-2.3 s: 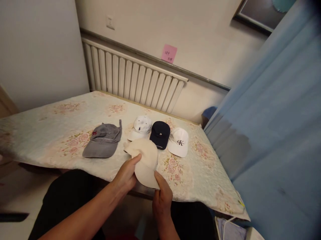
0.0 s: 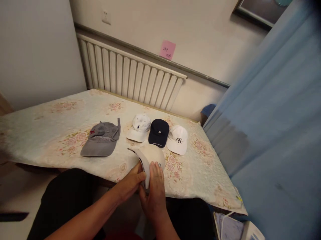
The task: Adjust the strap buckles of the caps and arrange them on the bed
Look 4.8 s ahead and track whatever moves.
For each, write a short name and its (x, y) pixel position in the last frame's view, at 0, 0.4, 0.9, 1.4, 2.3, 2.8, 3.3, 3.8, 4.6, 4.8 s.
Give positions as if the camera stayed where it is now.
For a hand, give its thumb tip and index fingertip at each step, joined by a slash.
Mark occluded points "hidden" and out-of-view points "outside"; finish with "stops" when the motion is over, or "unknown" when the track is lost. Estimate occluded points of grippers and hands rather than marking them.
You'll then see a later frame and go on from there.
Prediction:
beige baseball cap: (149, 159) (147, 157) (147, 160) (146, 159) (147, 158) (147, 158) (143, 156) (142, 156) (146, 154) (145, 154)
left hand: (148, 172)/(152, 158) (141, 165)/(147, 152) (151, 173)/(155, 163) (149, 175)/(152, 158) (148, 178)/(154, 163) (147, 177)/(152, 161) (146, 166)/(146, 158) (143, 166)/(146, 160) (141, 172)/(149, 163) (141, 172)/(149, 163)
right hand: (144, 184)/(152, 166) (150, 183)/(152, 168) (149, 183)/(147, 169) (152, 180)/(158, 164) (152, 181)/(153, 168) (157, 178)/(158, 165) (145, 185)/(141, 173) (145, 185)/(139, 175) (147, 184)/(145, 170) (146, 183)/(145, 169)

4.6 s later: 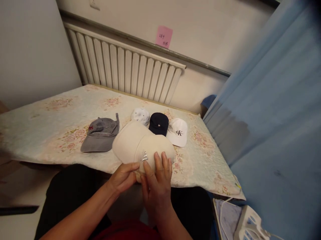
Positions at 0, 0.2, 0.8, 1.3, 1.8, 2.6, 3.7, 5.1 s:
beige baseball cap: (144, 147) (144, 147) (146, 155) (153, 162) (156, 160) (157, 160) (157, 161) (157, 163)
left hand: (140, 165)/(148, 156) (140, 165)/(148, 156) (137, 166)/(145, 153) (142, 163)/(148, 156) (143, 160)/(147, 149) stops
right hand: (146, 176)/(144, 163) (146, 175)/(143, 162) (171, 157)/(171, 148) (174, 160)/(171, 153) (173, 164)/(172, 159) (171, 168)/(171, 163) (169, 169)/(168, 164) (169, 169)/(168, 166)

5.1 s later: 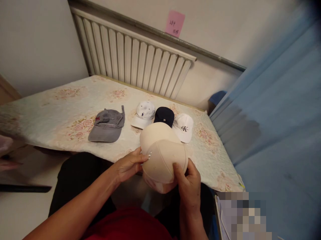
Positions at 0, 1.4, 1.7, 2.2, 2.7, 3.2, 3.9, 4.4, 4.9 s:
beige baseball cap: (162, 157) (162, 156) (162, 156) (161, 157) (161, 157) (161, 157) (159, 156) (158, 157) (151, 157)
left hand: (150, 158)/(153, 144) (150, 159)/(153, 145) (150, 159)/(152, 145) (149, 159)/(152, 145) (150, 155)/(150, 144) (150, 153)/(151, 145) (149, 153)/(149, 144) (144, 155)/(149, 145) (144, 160)/(151, 148)
right hand: (175, 163)/(174, 160) (175, 163)/(174, 161) (175, 163)/(174, 162) (175, 163)/(174, 160) (175, 165)/(174, 160) (175, 165)/(174, 160) (173, 165)/(172, 159) (178, 163)/(177, 156) (179, 160)/(183, 153)

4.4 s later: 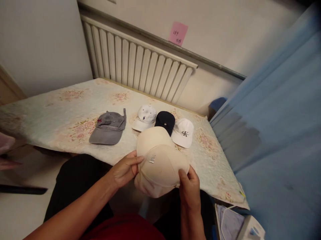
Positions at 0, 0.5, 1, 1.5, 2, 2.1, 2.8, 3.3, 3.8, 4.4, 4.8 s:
beige baseball cap: (159, 161) (153, 162) (152, 155) stops
left hand: (146, 159)/(151, 149) (145, 165)/(152, 152) (150, 166)/(154, 154) (150, 167)/(154, 154) (151, 167)/(155, 154) (151, 166)/(155, 154) (154, 169)/(158, 159) (154, 169)/(157, 165) stops
right hand: (179, 169)/(178, 161) (180, 165)/(184, 158) (163, 173)/(159, 162) (162, 173)/(157, 162) (162, 172)/(157, 162) (163, 171)/(159, 162) (163, 166)/(161, 165) (162, 168)/(162, 167) stops

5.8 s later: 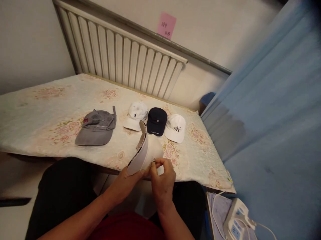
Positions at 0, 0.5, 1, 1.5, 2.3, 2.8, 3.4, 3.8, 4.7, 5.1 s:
beige baseball cap: (147, 152) (146, 152) (143, 154) (141, 154) (144, 167) (146, 168) (147, 167) (149, 164) (148, 146) (148, 144)
left hand: (146, 169)/(148, 168) (145, 170)/(149, 164) (143, 167)/(148, 158) (138, 163)/(143, 150) (131, 162)/(140, 158) (129, 162)/(137, 161) (135, 156)/(144, 158) (145, 156)/(153, 154) (147, 140)/(152, 136) (151, 142)/(153, 132)
right hand: (155, 164)/(154, 163) (156, 163)/(156, 161) (163, 161)/(161, 160) (167, 161)/(167, 156) (160, 162)/(155, 160) (165, 158)/(159, 156) (160, 158)/(156, 156) (159, 158)/(155, 156) (142, 165)/(147, 151) (166, 149)/(165, 140)

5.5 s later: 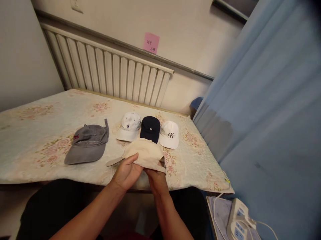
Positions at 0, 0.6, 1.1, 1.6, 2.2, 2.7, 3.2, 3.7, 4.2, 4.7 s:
beige baseball cap: (142, 154) (143, 158) (147, 158) (146, 155) (144, 151) (141, 150) (138, 150) (136, 148) (135, 148) (134, 148)
left hand: (140, 153)/(141, 142) (142, 160)/(141, 146) (138, 157)/(142, 147) (137, 155)/(140, 145) (128, 153)/(130, 143) (132, 155)/(135, 147) (132, 155)/(138, 153) (141, 158)/(140, 151) (142, 151)/(141, 150) (144, 154)/(140, 157)

